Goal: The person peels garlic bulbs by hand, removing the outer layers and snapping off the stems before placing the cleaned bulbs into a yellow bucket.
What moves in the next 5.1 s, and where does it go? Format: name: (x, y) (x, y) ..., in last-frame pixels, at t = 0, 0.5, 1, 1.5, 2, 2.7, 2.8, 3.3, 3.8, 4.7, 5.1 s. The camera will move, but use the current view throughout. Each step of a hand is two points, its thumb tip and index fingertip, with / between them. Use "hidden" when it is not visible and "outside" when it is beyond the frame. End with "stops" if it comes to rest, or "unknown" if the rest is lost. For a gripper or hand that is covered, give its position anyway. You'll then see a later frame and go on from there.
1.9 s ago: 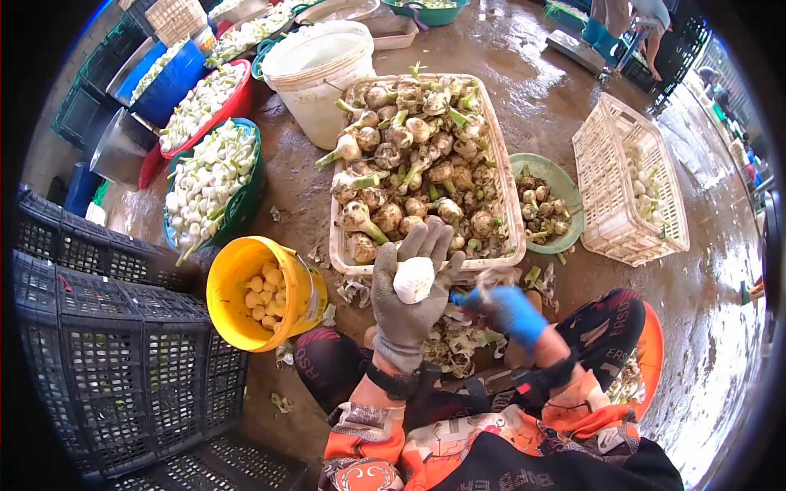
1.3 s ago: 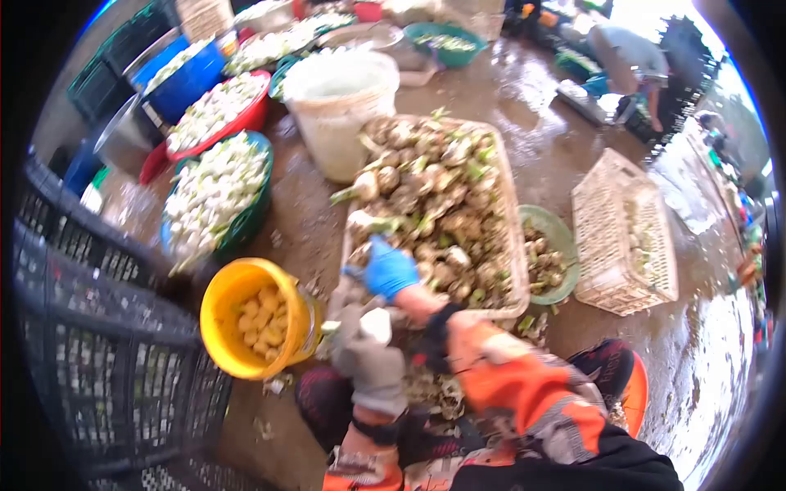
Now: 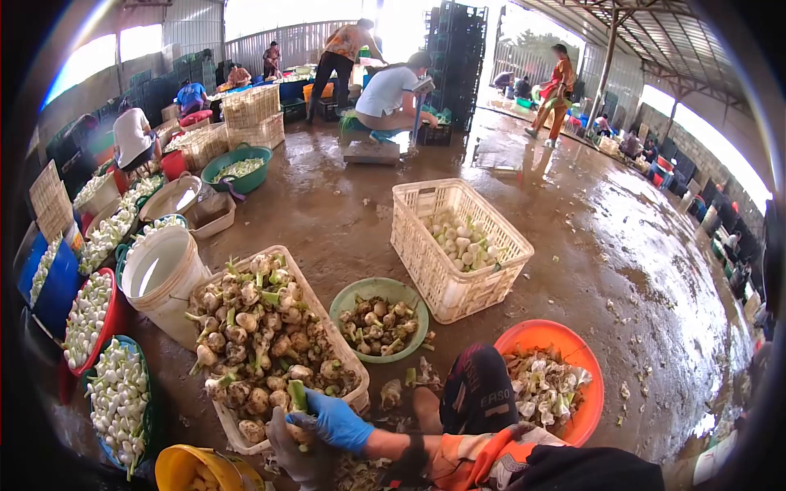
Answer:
garlic bulb: hidden hidden hidden (316, 474) hidden hidden hidden (286, 449) (294, 447) (309, 443) (324, 397)
garlic bulb: (301, 423) (300, 435) (308, 436) (299, 442) (309, 425) (299, 418) (306, 415) (284, 418) (289, 416) (330, 407) (456, 225)
left hand: (313, 422)/(275, 409) (316, 439)/(297, 412) (315, 438)/(316, 425) (301, 461)/(296, 416) (315, 442)/(290, 414) (307, 429)/(293, 417) (295, 431)/(293, 417) (284, 431)/(261, 416) (287, 427)/(282, 416) (302, 426)/(292, 401) (294, 377)/(313, 363)
right hand: (290, 408)/(290, 393) (310, 417)/(294, 392) (311, 420)/(296, 405) (351, 434)/(339, 420) (325, 429)/(311, 405) (327, 415)/(310, 404) (326, 401)/(319, 392) (345, 425)/(326, 406) (308, 410)/(312, 404) (328, 414)/(319, 388) (454, 227)/(445, 227)

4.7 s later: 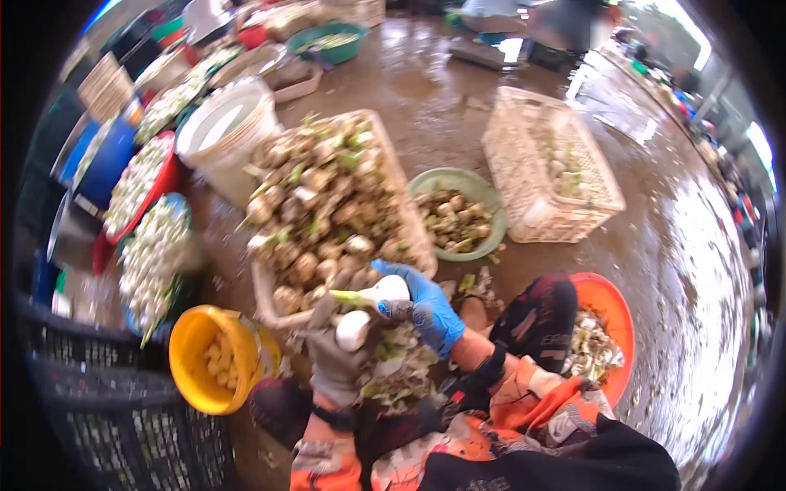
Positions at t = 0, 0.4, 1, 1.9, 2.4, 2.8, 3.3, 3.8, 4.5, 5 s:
garlic bulb: (352, 330) (387, 279) hidden hidden hidden hidden hidden hidden hidden hidden
garlic bulb: (391, 292) (575, 141) hidden hidden hidden hidden hidden hidden hidden hidden
garlic bulb: (262, 247) (262, 247) (262, 247) (337, 290) (338, 307) (338, 307) (304, 306) (317, 305) (332, 317) (346, 325)
garlic bulb: hidden hidden (306, 183) (306, 183) (306, 183) (306, 183) (306, 183) (306, 183) (300, 181) (305, 296)
left hand: (352, 308)/(347, 276) (359, 247)/(385, 236) (320, 292)/(339, 281) (342, 298)/(302, 280) (297, 297)/(340, 293) (324, 301)/(327, 283) (255, 307)/(272, 277) (271, 305)/(288, 281) (290, 294)/(303, 278) (324, 297)/(317, 275)
right hand: (385, 301)/(382, 267) (572, 142)/(560, 139) (474, 145)/(475, 116) (322, 274)/(327, 251) (355, 287)/(346, 270) (360, 312)/(351, 290) (436, 317)/(425, 296) (336, 297)/(336, 288) (318, 188)/(297, 167) (341, 298)/(306, 265)

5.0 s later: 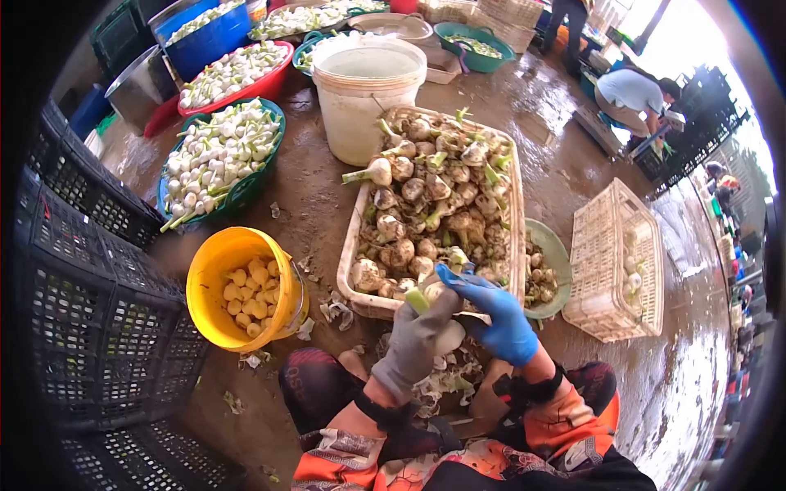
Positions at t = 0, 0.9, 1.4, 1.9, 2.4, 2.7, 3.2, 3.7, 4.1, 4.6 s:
garlic bulb: (447, 336) (461, 371) (454, 346) (469, 362) (436, 342) (448, 346) (437, 341) (618, 318) hidden hidden
garlic bulb: (437, 295) (471, 329) (502, 311) (492, 333) (447, 297) (465, 304) (452, 302) (627, 302) hidden hidden
left hand: (460, 306)/(454, 279) (478, 340)/(481, 301) (460, 311)/(467, 301) (476, 325)/(478, 323) (453, 329)/(444, 292) (469, 336)/(467, 299) (422, 301)/(445, 293) (626, 307)/(626, 299) (585, 306)/(581, 303) (443, 299)/(451, 295)
right hand: (467, 312)/(459, 266) (494, 327)/(514, 281) (523, 311)/(535, 280) (546, 302)/(544, 279) (520, 344)/(516, 330) (479, 327)/(481, 300) (465, 380)/(448, 364) (593, 320)/(586, 308) (640, 249)/(640, 239) (349, 183)/(340, 152)

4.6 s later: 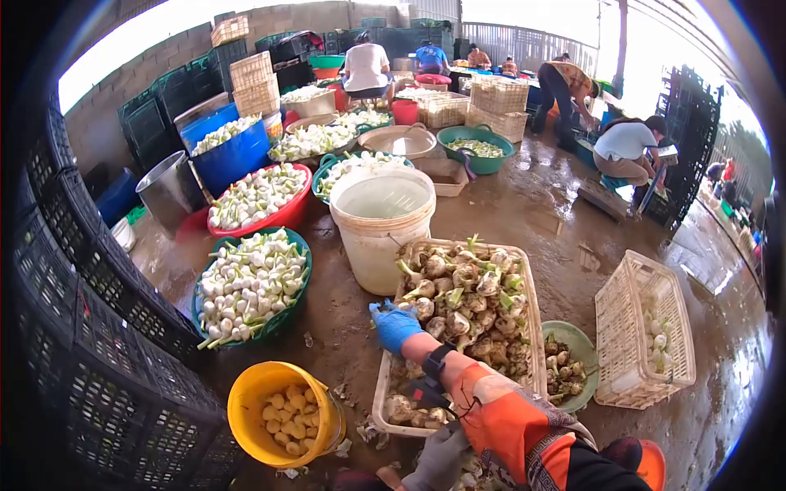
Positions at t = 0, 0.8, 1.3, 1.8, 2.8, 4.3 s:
garlic bulb: (411, 311) (423, 309) (449, 424) (471, 440) (468, 448) (472, 428)
left hand: (467, 427)/(474, 421) (431, 417)/(429, 403) (471, 422)/(448, 399) (496, 446)/(472, 412) (448, 424)/(478, 415) (455, 420)/(470, 410)
right hand: (376, 328)/(365, 299) (395, 329)/(393, 301) (469, 401)/(469, 381) (486, 432)/(481, 418) (548, 438)/(542, 423) (481, 444)/(486, 430)

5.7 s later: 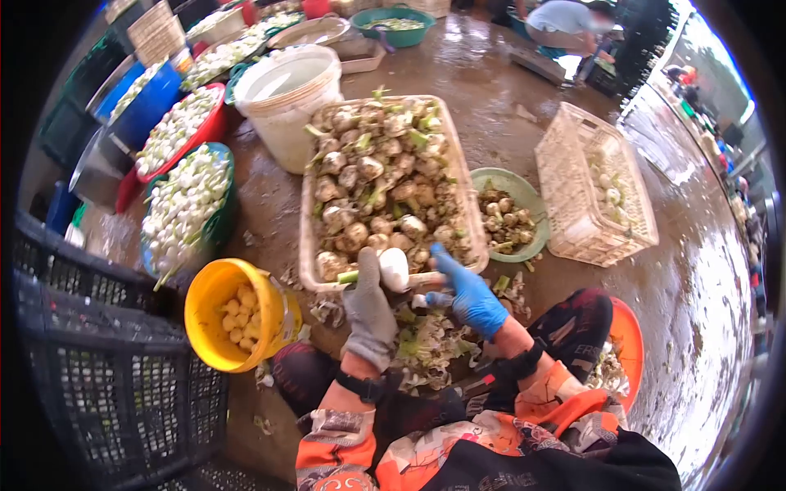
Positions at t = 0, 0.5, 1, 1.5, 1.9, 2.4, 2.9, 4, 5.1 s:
garlic bulb: (329, 265) (329, 265) (345, 265) (367, 265) (393, 278) (400, 268) (396, 271) (390, 267) (413, 278)
left hand: (364, 253)/(390, 259) (430, 278)/(433, 267) (316, 270)/(338, 254) (371, 265)/(366, 243) (413, 288)/(381, 254) (415, 285)/(379, 239) (359, 258)/(399, 244) (391, 265)/(391, 243) (408, 265)/(426, 263)
right hand: (426, 293)/(431, 250) (607, 166)/(592, 164) (324, 273)/(328, 267) (385, 282)/(383, 223) (402, 265)/(402, 231) (412, 265)/(408, 251) (430, 268)/(422, 246) (409, 287)/(411, 268) (424, 295)/(417, 278)

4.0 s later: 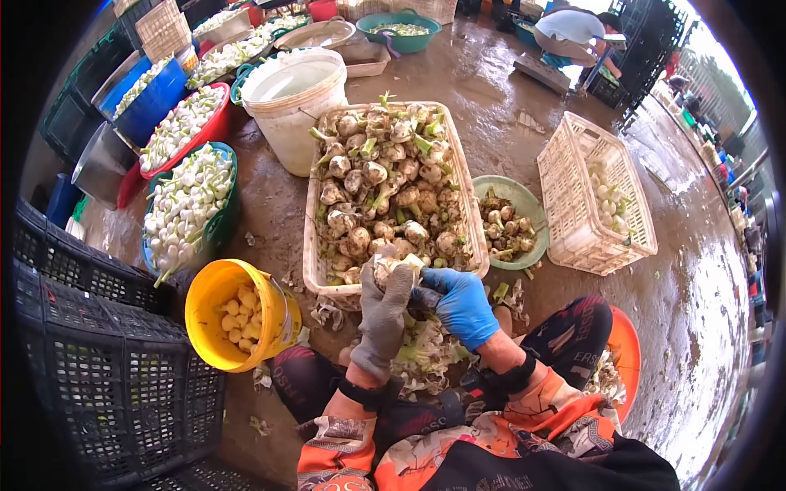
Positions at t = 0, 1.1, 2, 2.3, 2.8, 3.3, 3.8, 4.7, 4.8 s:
garlic bulb: (393, 271) (424, 281) (423, 308) (444, 311) (453, 292) (447, 283) (442, 288) stops
left hand: (396, 269)/(395, 248) (412, 270)/(430, 268) (415, 270)/(425, 304) (459, 321)/(436, 262) (463, 316)/(431, 245) (459, 300)/(445, 264) (451, 298)/(438, 271) (447, 296)/(433, 262) (448, 296)/(435, 262)
right hand: (412, 292)/(414, 274) (427, 300)/(421, 283) (444, 309)/(430, 294) (462, 280)/(461, 275) (460, 297)/(454, 263) (470, 297)/(466, 269) (457, 294)/(452, 264) (455, 283)/(452, 278) (459, 269)/(461, 266)

